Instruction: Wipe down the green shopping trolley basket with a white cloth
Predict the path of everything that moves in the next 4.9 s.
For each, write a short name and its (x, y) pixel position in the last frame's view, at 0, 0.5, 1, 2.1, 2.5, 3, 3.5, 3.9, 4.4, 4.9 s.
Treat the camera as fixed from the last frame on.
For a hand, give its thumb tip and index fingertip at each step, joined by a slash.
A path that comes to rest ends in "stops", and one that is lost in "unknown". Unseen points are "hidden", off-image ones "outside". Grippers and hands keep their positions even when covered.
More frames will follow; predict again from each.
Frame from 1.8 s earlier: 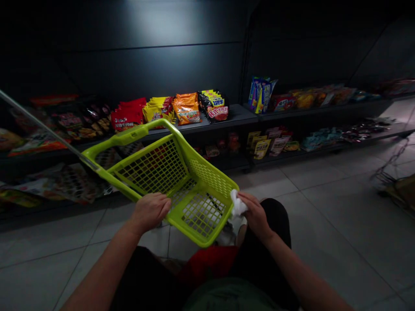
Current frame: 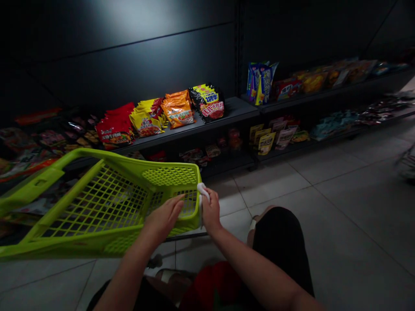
green shopping trolley: (130, 206) (134, 201) (139, 201) (139, 203) (139, 203) (141, 203) (140, 202) (139, 203) (143, 202) (145, 202)
white cloth: (203, 196) (202, 196) (205, 194) (206, 212) (207, 208) (207, 222) (205, 225) (205, 234) (209, 202) (213, 210)
left hand: (179, 204)/(182, 201) (195, 209)/(193, 212) (197, 209)/(195, 210) (197, 209)/(195, 208) (197, 208)/(197, 207) (197, 208)/(196, 207) (197, 209)/(196, 206) (198, 208)/(197, 206) (198, 213)/(198, 211) (199, 220)/(200, 217)
right hand: (204, 195)/(203, 188) (203, 196)/(201, 191) (205, 196)/(205, 188) (208, 205)/(207, 200) (206, 199)/(206, 195) (207, 218)/(206, 212) (206, 222)/(204, 215) (205, 229)/(204, 222) (209, 201)/(208, 195) (210, 197)/(209, 197)

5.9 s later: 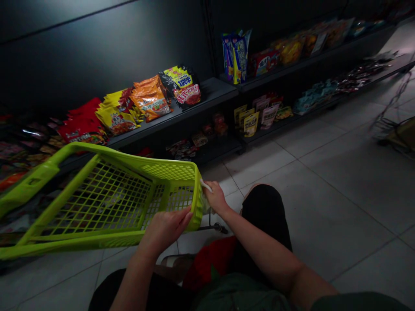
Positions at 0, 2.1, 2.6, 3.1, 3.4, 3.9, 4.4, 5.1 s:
green shopping trolley: (128, 200) (127, 202) (124, 203) (120, 204) (118, 203) (111, 206) (120, 209) (112, 212)
white cloth: (206, 194) (203, 210) (202, 214) (195, 224) (194, 204) (188, 178) (191, 160) (169, 162)
left hand: (189, 215)/(192, 210) (187, 213)/(190, 208) (185, 211)/(187, 207) (183, 211)/(185, 207) (183, 211)/(184, 210) (186, 212)/(186, 213) (189, 217)/(187, 217) (164, 218)/(164, 214)
right hand: (206, 186)/(201, 182) (206, 196)/(202, 193) (202, 204)/(200, 199) (195, 211)/(195, 206) (196, 200)/(194, 191) (187, 176)/(183, 173) (190, 169)/(185, 169) (174, 165)/(168, 167)

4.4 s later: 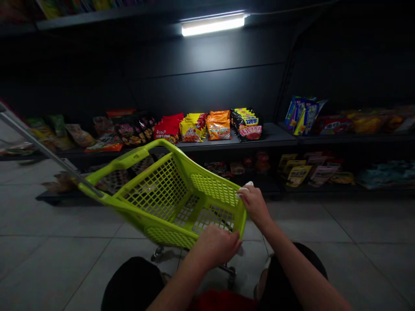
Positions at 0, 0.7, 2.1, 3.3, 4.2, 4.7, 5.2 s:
white cloth: (246, 187) (225, 180) (158, 175) (147, 192) (179, 168) (139, 212) (145, 205)
left hand: (239, 244)/(233, 242) (220, 231)/(216, 227) (180, 225)/(171, 225) (186, 241)/(175, 234) (184, 244)/(170, 236) (186, 240)/(175, 233) (191, 243)/(180, 235)
right hand: (243, 195)/(238, 193) (228, 185)/(222, 184) (154, 169)/(155, 170) (152, 184)/(149, 181) (175, 166)/(170, 163) (144, 208)/(134, 210) unknown

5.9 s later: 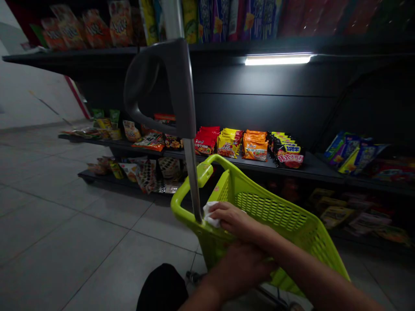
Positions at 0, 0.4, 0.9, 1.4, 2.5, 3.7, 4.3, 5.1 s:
green shopping trolley: (250, 223) (267, 222) (289, 220) (314, 229) (314, 237) (312, 252) (307, 249) (308, 248)
white cloth: (213, 213) (272, 236) (307, 239) (301, 256) outside (295, 234) (305, 241) outside
left hand: (268, 280)/(273, 268) (204, 228)/(210, 215) (258, 245)/(263, 239) (273, 243)/(273, 237) (258, 201)/(262, 203) (260, 203)/(263, 206) (253, 201)/(258, 205) (243, 223)/(247, 202)
right hand: (220, 222)/(210, 223) (278, 244)/(265, 237) (301, 253)/(291, 247) (300, 272)/(289, 265) outside (275, 241)/(267, 239) (292, 226)/(286, 221) outside

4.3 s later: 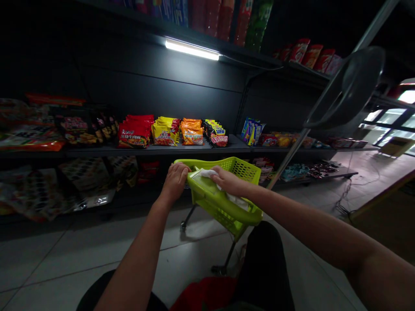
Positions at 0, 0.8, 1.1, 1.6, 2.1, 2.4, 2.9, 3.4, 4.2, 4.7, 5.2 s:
green shopping trolley: (224, 190) (219, 186) (220, 181) (206, 183) (195, 188) (186, 190) (181, 197) (181, 203) (185, 200) (185, 201) (182, 199)
white cloth: (220, 184) (221, 239) (199, 182) (176, 187) (156, 195) (189, 204) (198, 226) (194, 248) (176, 242) (164, 245) (157, 248)
left hand: (186, 171)/(191, 174) (174, 186)/(177, 169) (198, 200)/(201, 205) (156, 190)/(161, 201) (124, 184)/(129, 198) (103, 194)/(108, 195) (148, 197)/(145, 203) (167, 213)/(157, 222) (165, 208)/(160, 219) (159, 199)/(154, 208) (158, 198)/(150, 210)
right hand: (212, 177)/(210, 177) (221, 240)/(212, 227) (211, 183)/(203, 181) (170, 180)/(172, 183) (154, 189)/(154, 192) (178, 205)/(176, 205) (176, 228)/(170, 229) (186, 244)/(178, 244) (173, 243)/(169, 243) (158, 242)/(155, 243) (150, 243)/(145, 244)

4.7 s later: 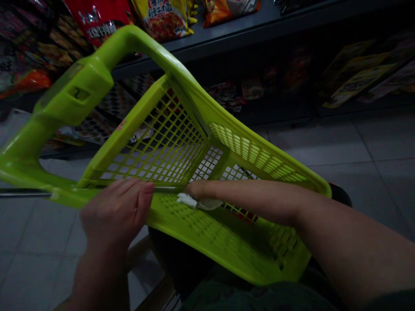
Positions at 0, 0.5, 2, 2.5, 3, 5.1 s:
green shopping trolley: (204, 173) (198, 170) (195, 177) (185, 180) (182, 179) (194, 180)
white cloth: (193, 201) (188, 199) (263, 243) (206, 178) (195, 194) hidden
left hand: (147, 186)/(147, 195) (146, 183)/(144, 195) (147, 180)/(138, 192) (148, 186)/(145, 196) (147, 188)/(146, 197) (191, 202)/(188, 200)
right hand: (186, 198)/(183, 199) (179, 195)/(176, 195) (259, 234)/(249, 236) (203, 187)/(199, 185) (199, 194)/(195, 193) unknown

